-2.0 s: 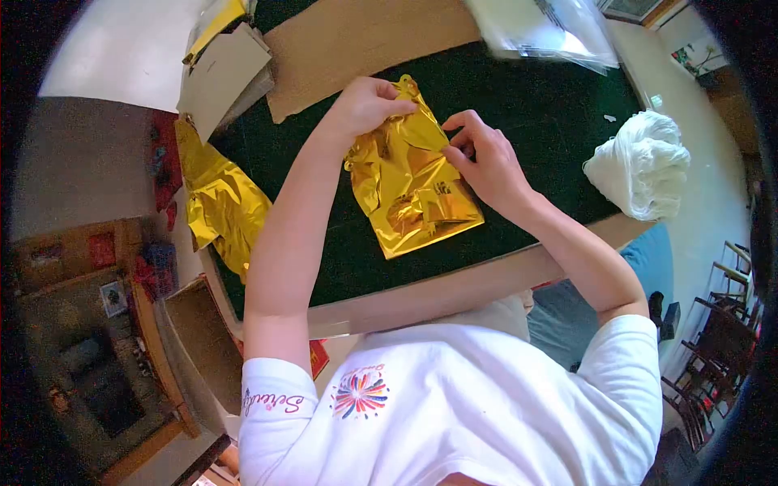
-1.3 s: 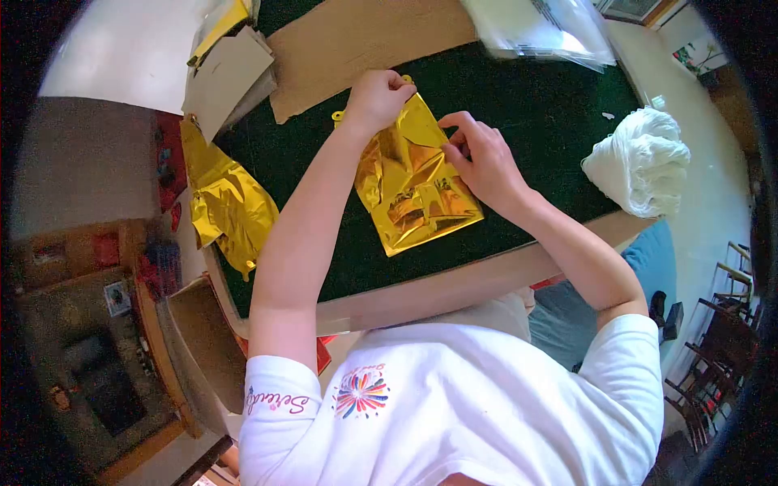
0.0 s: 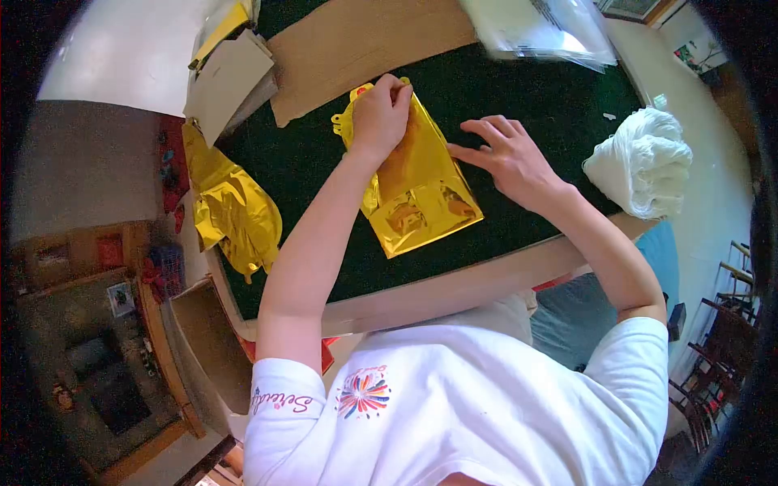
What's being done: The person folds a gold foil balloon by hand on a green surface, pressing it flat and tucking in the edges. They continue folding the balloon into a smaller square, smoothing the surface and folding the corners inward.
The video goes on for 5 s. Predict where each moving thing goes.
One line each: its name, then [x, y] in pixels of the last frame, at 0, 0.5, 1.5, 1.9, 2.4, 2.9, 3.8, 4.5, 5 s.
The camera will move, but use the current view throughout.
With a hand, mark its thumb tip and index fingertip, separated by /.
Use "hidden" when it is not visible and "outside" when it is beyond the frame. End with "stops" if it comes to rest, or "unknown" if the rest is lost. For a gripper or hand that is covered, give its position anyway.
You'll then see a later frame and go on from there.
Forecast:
left hand: [411, 86]/[400, 88] [416, 93]/[407, 94] [415, 92]/[405, 90] [417, 92]/[405, 89] [414, 88]/[403, 79] [423, 135]/[423, 114] [426, 134]/[425, 101] [428, 142]/[426, 105] [450, 166]/[426, 105]
right hand: [493, 160]/[452, 146] [493, 162]/[449, 150] [468, 193]/[467, 175] [466, 193]/[459, 172] [447, 190]/[433, 159] [446, 190]/[433, 157] [447, 188]/[434, 155] [492, 224]/[462, 208] [488, 212]/[456, 192]

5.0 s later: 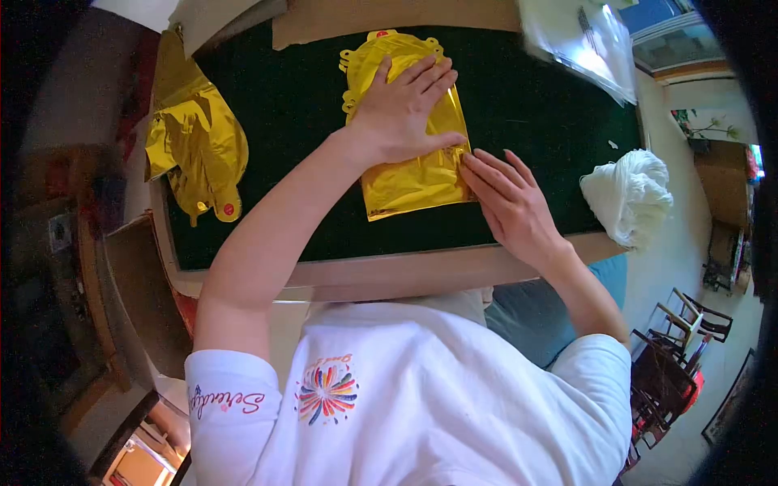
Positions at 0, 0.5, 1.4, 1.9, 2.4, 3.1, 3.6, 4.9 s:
gold foil balloon: [408, 129] [409, 128] [412, 117] [413, 125] [409, 117] [418, 71] [406, 75] [404, 72]
right hand: [489, 198]/[464, 169] [495, 177]/[466, 153] [484, 173]/[472, 118] [465, 141]/[453, 126] [464, 137]/[457, 124] [469, 109]/[471, 100] [455, 87]/[466, 64] [455, 87]/[468, 65]

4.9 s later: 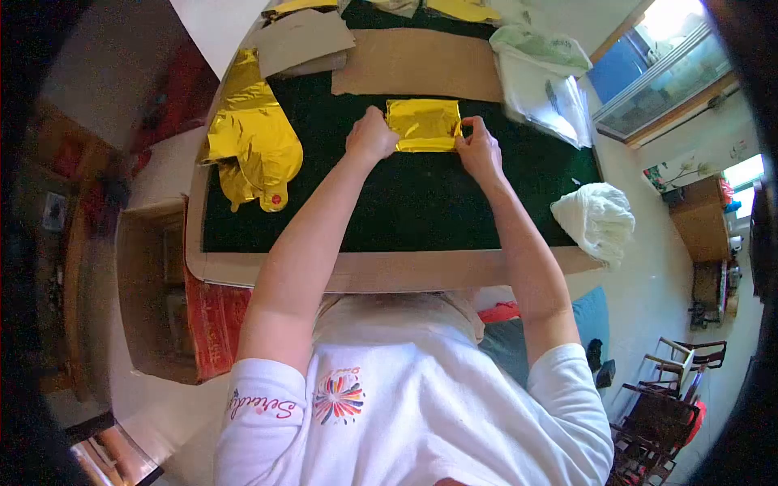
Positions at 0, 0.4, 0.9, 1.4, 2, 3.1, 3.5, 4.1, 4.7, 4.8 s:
gold foil balloon: [424, 125] [424, 133] [419, 147] stops
left hand: [390, 136]/[376, 118] [394, 145]/[378, 124] [387, 164]/[375, 138] [389, 165]/[373, 133] [386, 163]/[374, 134] [387, 164]/[373, 133] [383, 151]/[373, 131] [380, 119]/[387, 102] [374, 108]/[379, 93] [403, 130]/[406, 109]
right hand: [457, 139]/[466, 124] [461, 144]/[468, 130] [451, 148]/[452, 130] [433, 111]/[436, 110] [420, 116]/[421, 116] [423, 109]/[424, 99] [418, 196]/[408, 161] stops

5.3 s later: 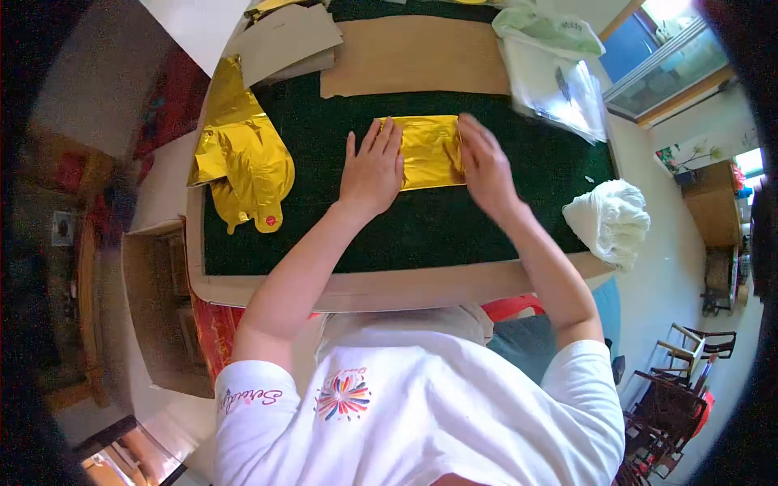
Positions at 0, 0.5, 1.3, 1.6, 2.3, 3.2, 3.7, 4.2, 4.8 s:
right hand: [460, 149]/[457, 123] [483, 140]/[467, 121] [498, 159]/[469, 135] [494, 162]/[464, 137] [487, 130]/[470, 109] [465, 153]/[466, 168] [465, 149]/[461, 160] [475, 143]/[465, 150] [450, 109]/[454, 113]

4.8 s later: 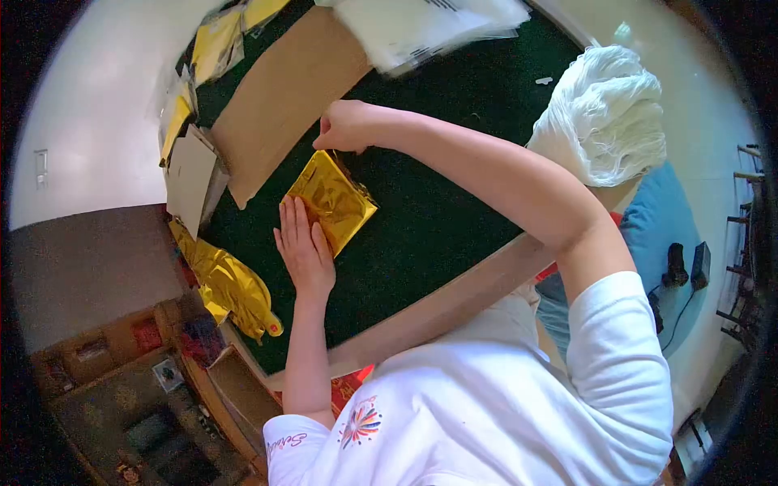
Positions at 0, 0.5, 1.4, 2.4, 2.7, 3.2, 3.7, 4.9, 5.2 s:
right hand: [320, 148]/[333, 140] [337, 188]/[334, 148] [378, 193]/[355, 157] [400, 200]/[373, 189] [395, 194]/[367, 181] [394, 191]/[366, 180] [398, 194]/[376, 186] [409, 207]/[373, 196] [406, 190]/[359, 183]

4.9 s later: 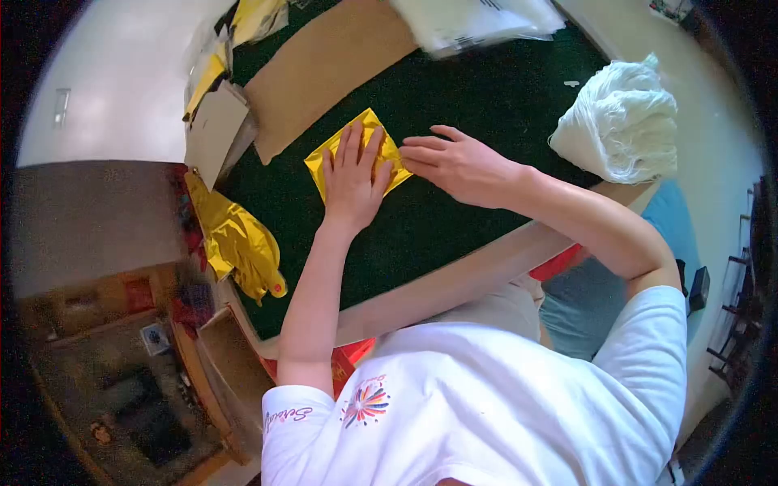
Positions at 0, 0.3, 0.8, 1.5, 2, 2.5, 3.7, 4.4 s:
gold foil balloon: [359, 160] [357, 162] [356, 163] [357, 166] [354, 164] [367, 171] [354, 177] [352, 179]
left hand: [388, 165]/[378, 130] [389, 165]/[377, 130] [391, 162]/[372, 128] [335, 182]/[322, 177] [315, 172]/[310, 166] [307, 181]/[300, 171] [309, 179]/[306, 175] [312, 164]/[311, 161]
right hand: [436, 178]/[404, 162] [437, 160]/[394, 146] [433, 175]/[397, 169] [371, 109]/[357, 105] [396, 188]/[384, 174] [396, 108]/[386, 97] [336, 177]/[313, 158] [338, 168]/[316, 151]

